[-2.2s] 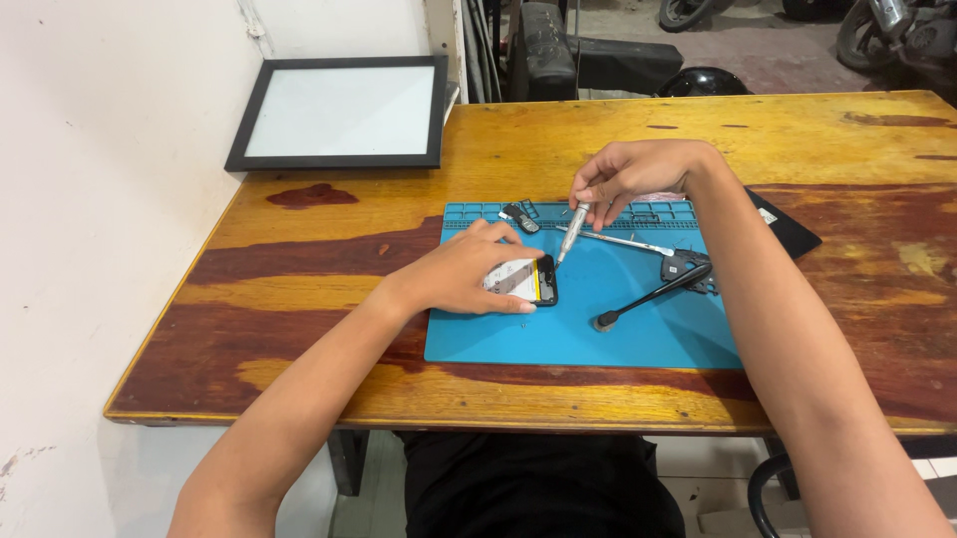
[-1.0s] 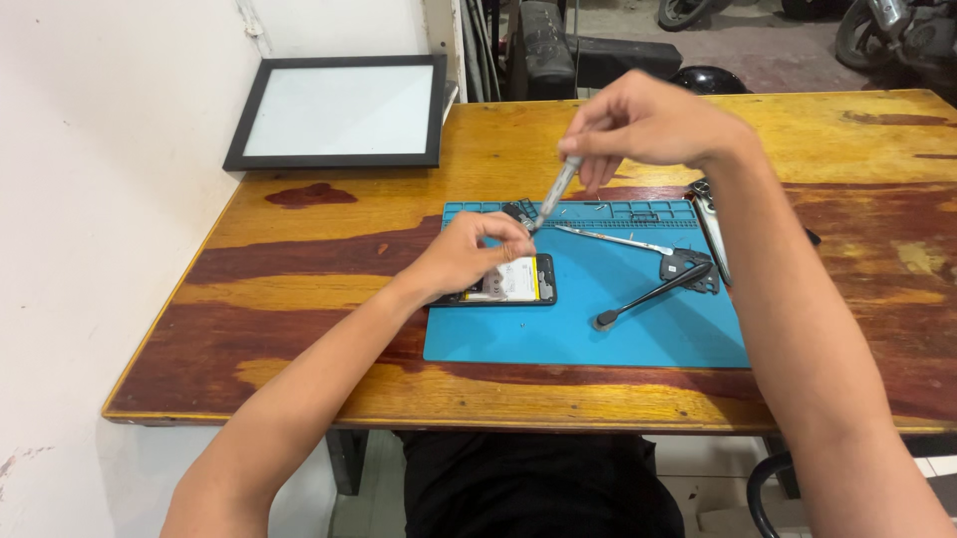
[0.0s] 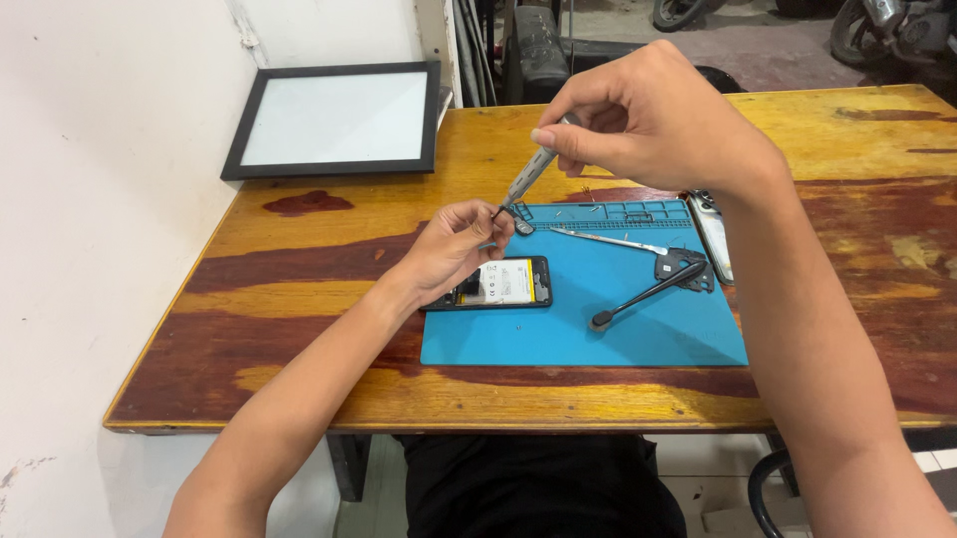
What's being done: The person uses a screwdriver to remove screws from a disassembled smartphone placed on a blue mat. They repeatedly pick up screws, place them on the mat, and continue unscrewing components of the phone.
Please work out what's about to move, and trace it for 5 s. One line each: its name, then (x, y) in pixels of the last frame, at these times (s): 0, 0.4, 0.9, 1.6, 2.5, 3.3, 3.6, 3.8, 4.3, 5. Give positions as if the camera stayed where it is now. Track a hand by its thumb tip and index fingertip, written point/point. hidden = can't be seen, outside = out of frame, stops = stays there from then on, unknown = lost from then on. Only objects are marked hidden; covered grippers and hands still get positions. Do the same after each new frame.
silver precision screwdriver: (531, 173) (532, 171) (532, 172) (556, 216) (548, 232) stops
left hand: (487, 215)/(501, 230) (488, 215)/(502, 230) (489, 214)/(502, 229) (510, 225)/(529, 234) (523, 235)/(538, 233) (525, 235)/(541, 233) (525, 234)/(540, 232) (517, 222)/(533, 229) (459, 165)/(477, 194) (432, 213)/(421, 202)
right hand: (545, 137)/(547, 132) (544, 135)/(545, 130) (543, 137)/(545, 132) (548, 195)/(550, 183) (540, 215)/(546, 207) (540, 216)/(546, 209) (539, 217)/(547, 211) (529, 223)/(544, 215) (524, 229)/(548, 221) (527, 224)/(551, 217)

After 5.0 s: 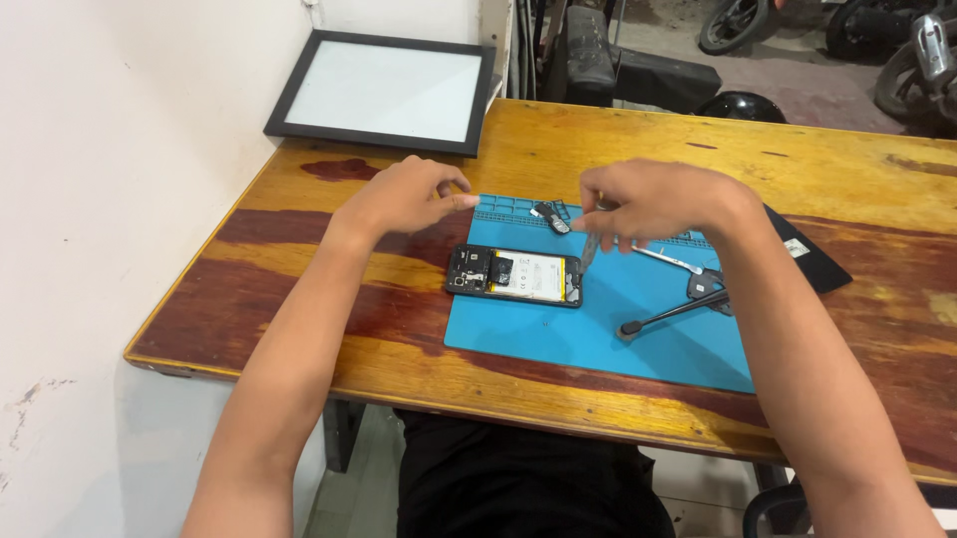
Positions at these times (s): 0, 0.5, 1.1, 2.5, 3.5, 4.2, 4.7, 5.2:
silver precision screwdriver: (591, 244) (598, 234) (590, 249) (649, 197) (653, 195) (635, 195) (632, 197) (618, 186)
opened smartphone with exposed battery: (513, 275) (513, 275) (516, 271) (545, 268) stops
left hand: (477, 202)/(466, 190) (475, 239)/(467, 205) (458, 295)/(472, 240) (518, 294)/(522, 226) (547, 259)/(535, 273) (542, 220)/(538, 243) (548, 214)/(539, 243) (551, 221)/(552, 242)
right hand: (574, 227)/(598, 224) (583, 261)/(613, 244) (588, 260)/(631, 251) (643, 209)/(661, 193) (640, 210)/(667, 193) (606, 217)/(641, 202) (602, 220)/(637, 204) (608, 204)/(628, 187)

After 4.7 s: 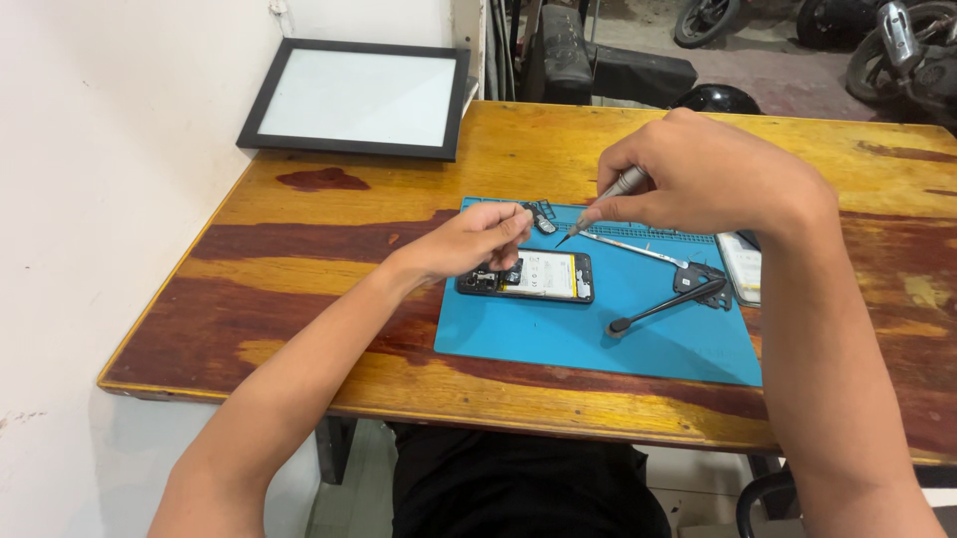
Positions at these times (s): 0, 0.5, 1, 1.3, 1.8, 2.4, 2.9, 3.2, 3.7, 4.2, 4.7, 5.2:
silver precision screwdriver: (610, 194) (595, 184) (591, 188) (593, 187) (590, 187) (590, 187) (582, 189) (546, 179) (508, 177) (507, 185) (500, 186) (494, 192)
left hand: (529, 214)/(521, 244) (532, 221)/(534, 243) (530, 221)/(536, 243) (533, 222)/(536, 243) (535, 222)/(538, 244) (532, 221)/(538, 241) (531, 225)/(532, 244) (506, 224)/(503, 234) (496, 236)/(491, 228) (496, 235)/(501, 233) (491, 237)/(489, 232) (491, 237)/(490, 232)
right hand: (581, 219)/(615, 202) (586, 203)/(606, 185) (574, 207)/(595, 187) (576, 206)/(599, 190) (581, 205)/(602, 184) (576, 206)/(597, 186) (571, 208)/(592, 193) (530, 196)/(553, 180) (508, 194)/(513, 174) (508, 208)/(512, 197) (503, 208)/(496, 194) (500, 214)/(491, 197)

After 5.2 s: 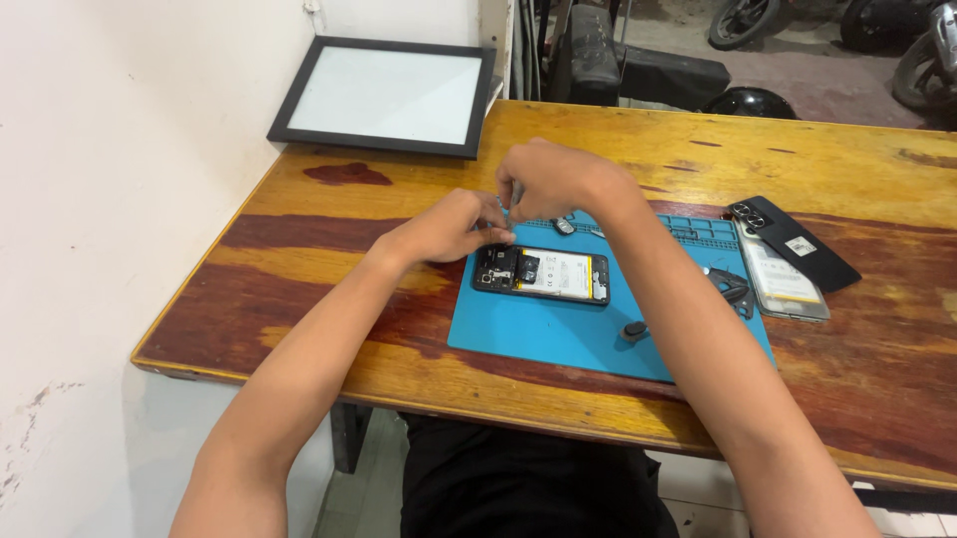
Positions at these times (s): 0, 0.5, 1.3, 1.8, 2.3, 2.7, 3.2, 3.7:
silver precision screwdriver: (514, 196) (512, 208) (516, 222) (510, 226) (515, 223) (511, 223) (506, 223) (502, 225)
left hand: (510, 240)/(509, 235) (503, 237)/(505, 232) (488, 321)/(468, 310) (547, 340)/(550, 318) (558, 318)/(552, 313) (518, 228)/(497, 249) (498, 189)/(485, 220) (470, 143)/(463, 184)
right hand: (519, 218)/(511, 201) (503, 218)/(541, 196) (496, 206)/(529, 204) (509, 231)/(519, 227) (509, 224)/(543, 219) (525, 207)/(515, 194) (511, 222)/(531, 214) (511, 229)/(520, 222)

